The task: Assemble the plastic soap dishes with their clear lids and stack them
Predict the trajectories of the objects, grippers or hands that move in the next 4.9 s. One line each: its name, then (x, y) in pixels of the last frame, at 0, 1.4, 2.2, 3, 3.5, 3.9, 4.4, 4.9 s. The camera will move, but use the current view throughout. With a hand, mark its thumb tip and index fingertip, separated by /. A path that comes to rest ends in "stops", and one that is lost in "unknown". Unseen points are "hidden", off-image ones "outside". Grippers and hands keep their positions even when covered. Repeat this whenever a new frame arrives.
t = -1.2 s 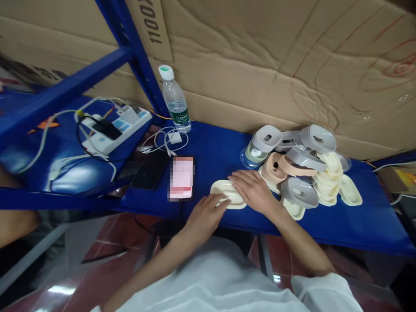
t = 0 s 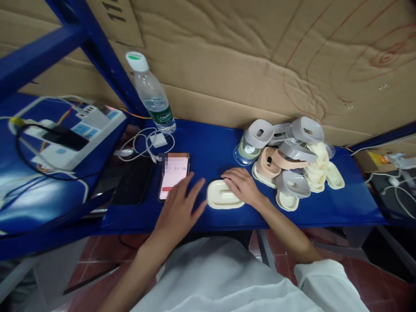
grey soap dish tray: (259, 133) (261, 130) (226, 195) (226, 193) (226, 194) (223, 195) stops
clear plastic lid: (246, 149) (246, 149) (246, 149) (246, 149) (246, 149) (246, 149) (251, 145) (231, 191)
left hand: (204, 200)/(204, 181) (218, 208)/(218, 204) (218, 210)/(220, 202) (215, 209)/(221, 205) (218, 212)/(221, 207) (216, 212)/(220, 208) (214, 213)/(217, 210) (211, 210)/(215, 202)
right hand: (226, 180)/(221, 178) (252, 137)/(251, 129) (233, 220)/(230, 207) (235, 213)/(228, 204) (315, 191)/(315, 184) (252, 177)/(258, 164) (245, 160)/(247, 149) (247, 211)/(240, 200)

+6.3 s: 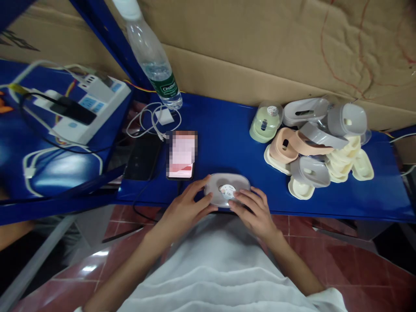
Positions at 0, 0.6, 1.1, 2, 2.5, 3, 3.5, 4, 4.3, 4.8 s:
grey soap dish tray: (227, 190) (227, 180) (227, 177) (217, 104) stops
clear plastic lid: (227, 189) (226, 179) (227, 176) (218, 100) stops
peach soap dish tray: (284, 145) (284, 145) (284, 145) (284, 145) (284, 145) (284, 145) (286, 147) (233, 171) (223, 161) (247, 167)
cream soap dish base: (276, 161) (276, 161) (276, 161) (276, 161) (276, 161) (276, 161) (276, 161) (277, 163) (256, 168) hidden
left hand: (213, 204)/(213, 195) (215, 199)/(218, 180) (214, 196)/(217, 176) (225, 205)/(235, 204) (228, 187)/(238, 184) (292, 138)/(300, 115) (281, 161)/(288, 160) (232, 195)/(232, 183) (222, 183)/(228, 172) (245, 184)/(246, 175)
right hand: (235, 207)/(227, 203) (235, 199)/(226, 190) (230, 197)/(223, 185) (291, 183)/(289, 173) (244, 193)/(238, 187) (260, 191)/(255, 186) (277, 193)/(274, 189) (266, 180)/(268, 164) (257, 190)/(245, 179) (274, 178)/(271, 167)

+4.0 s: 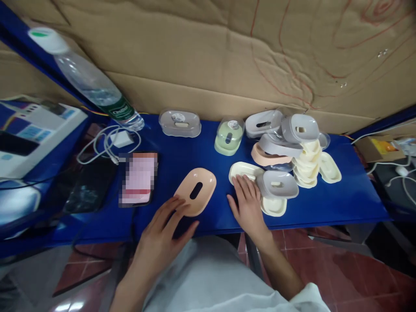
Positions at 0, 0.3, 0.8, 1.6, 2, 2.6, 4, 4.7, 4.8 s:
peach soap dish tray: (195, 192) (181, 182) (214, 184) (212, 184) (206, 191) (195, 192) (192, 194) (192, 197) (192, 198)
cream soap dish base: (246, 176) (223, 184) hidden hidden hidden hidden hidden hidden hidden
clear plastic lid: hidden hidden hidden (278, 162) (278, 162) (256, 142) (193, 191) (194, 195) (193, 195)
left hand: (193, 219)/(190, 206) (178, 207)/(181, 195) (209, 204)/(211, 194) (204, 202)/(216, 193) (200, 211)/(207, 202) (188, 211)/(192, 201) (183, 212)/(183, 195) (181, 215)/(179, 196) (181, 217)/(179, 197)
right hand: (233, 197)/(232, 179) (222, 210)/(206, 199) (238, 194)/(234, 182) (328, 195)/(326, 183) (306, 200)/(305, 188) (263, 146)/(265, 138) (193, 211)/(184, 184) (191, 220)/(180, 196) (191, 219)/(181, 196)

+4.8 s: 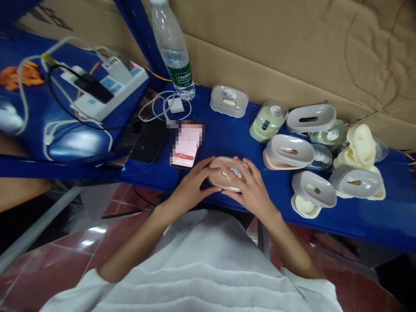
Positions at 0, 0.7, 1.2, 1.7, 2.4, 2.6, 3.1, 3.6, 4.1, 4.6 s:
peach soap dish tray: (227, 174) (227, 97) (232, 92) stops
clear plastic lid: (229, 172) (230, 92) (234, 85) stops
green soap dish tray: (267, 123) (267, 123) (267, 123) (270, 124) (238, 178) (237, 179) (249, 176) (249, 171) (249, 175) (256, 176)
clear plastic lid: (272, 116) (272, 116) (272, 116) (273, 117) (238, 159) (233, 150) (232, 156) (227, 152) (229, 147) (226, 148)
clear plastic lid: hidden hidden hidden hidden (243, 166) (242, 160) (250, 165) (249, 164) (247, 172) (260, 170)
left hand: (217, 188)/(219, 170) (225, 111)/(217, 85) (234, 101)/(227, 75) (268, 139)/(278, 124) (235, 175)/(230, 169) (232, 163)/(229, 156) (229, 170)/(231, 160) (224, 168)/(226, 157) (226, 162)/(233, 152) (243, 195)/(251, 178)
right hand: (225, 192)/(222, 169) (246, 198)/(247, 182) (246, 196)/(241, 187) (249, 197)/(245, 186) (247, 195)/(250, 175) (236, 202)/(231, 185) (245, 197)/(249, 175) (239, 190)/(250, 166) (242, 195)/(248, 176) (269, 187)/(272, 180)

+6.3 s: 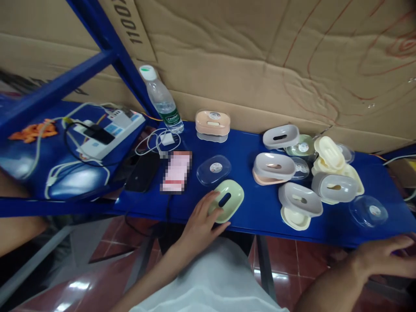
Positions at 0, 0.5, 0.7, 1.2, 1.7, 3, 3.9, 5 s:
green soap dish tray: (226, 200) (217, 200) (220, 200) (223, 198) (234, 198) (239, 199) (222, 201) (212, 220)
grey soap dish tray: (274, 166) (272, 162) (272, 160) (253, 151) (243, 142) stops
cream soap dish base: (295, 218) (295, 218) (295, 218) (295, 218) (295, 218) (249, 219) (227, 215) hidden
left hand: (227, 220)/(224, 214) (206, 218)/(210, 211) (209, 216)/(214, 210) (210, 213)/(215, 207) (221, 213)/(228, 208) (222, 214)/(231, 208) (210, 219)/(215, 213) (196, 231)/(200, 228)
right hand: (402, 234)/(398, 228) (268, 177)/(265, 164) (269, 171)/(266, 163) (257, 158)/(251, 152) (318, 223)/(322, 209) (266, 232)/(256, 220) (235, 216)/(230, 198) (214, 187)/(206, 172)

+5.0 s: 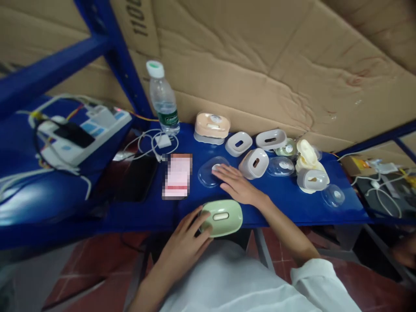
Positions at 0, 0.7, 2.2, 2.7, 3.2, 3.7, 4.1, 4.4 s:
green soap dish tray: (221, 218) (222, 177) (226, 174) (226, 174) (223, 173) (224, 190) (232, 193) (236, 193)
clear plastic lid: (214, 172) hidden (289, 190) (289, 190) (293, 186) (292, 190) (280, 194) (242, 186)
grey soap dish tray: (239, 144) (239, 144) (277, 177) (283, 163) (274, 161) stops
grey soap dish tray: (255, 162) (255, 162) hidden (339, 181) stops
peach soap dish tray: (246, 171) (246, 171) hidden (334, 190) (333, 182) stops
left hand: (208, 231)/(211, 227) (220, 193)/(221, 185) (277, 192)/(282, 187) (280, 175)/(286, 170) (222, 195)/(226, 182) (222, 203)/(228, 195) (217, 205)/(229, 195) (220, 202)/(228, 184)
right hand: (222, 185)/(213, 172) (274, 189)/(274, 175) unknown

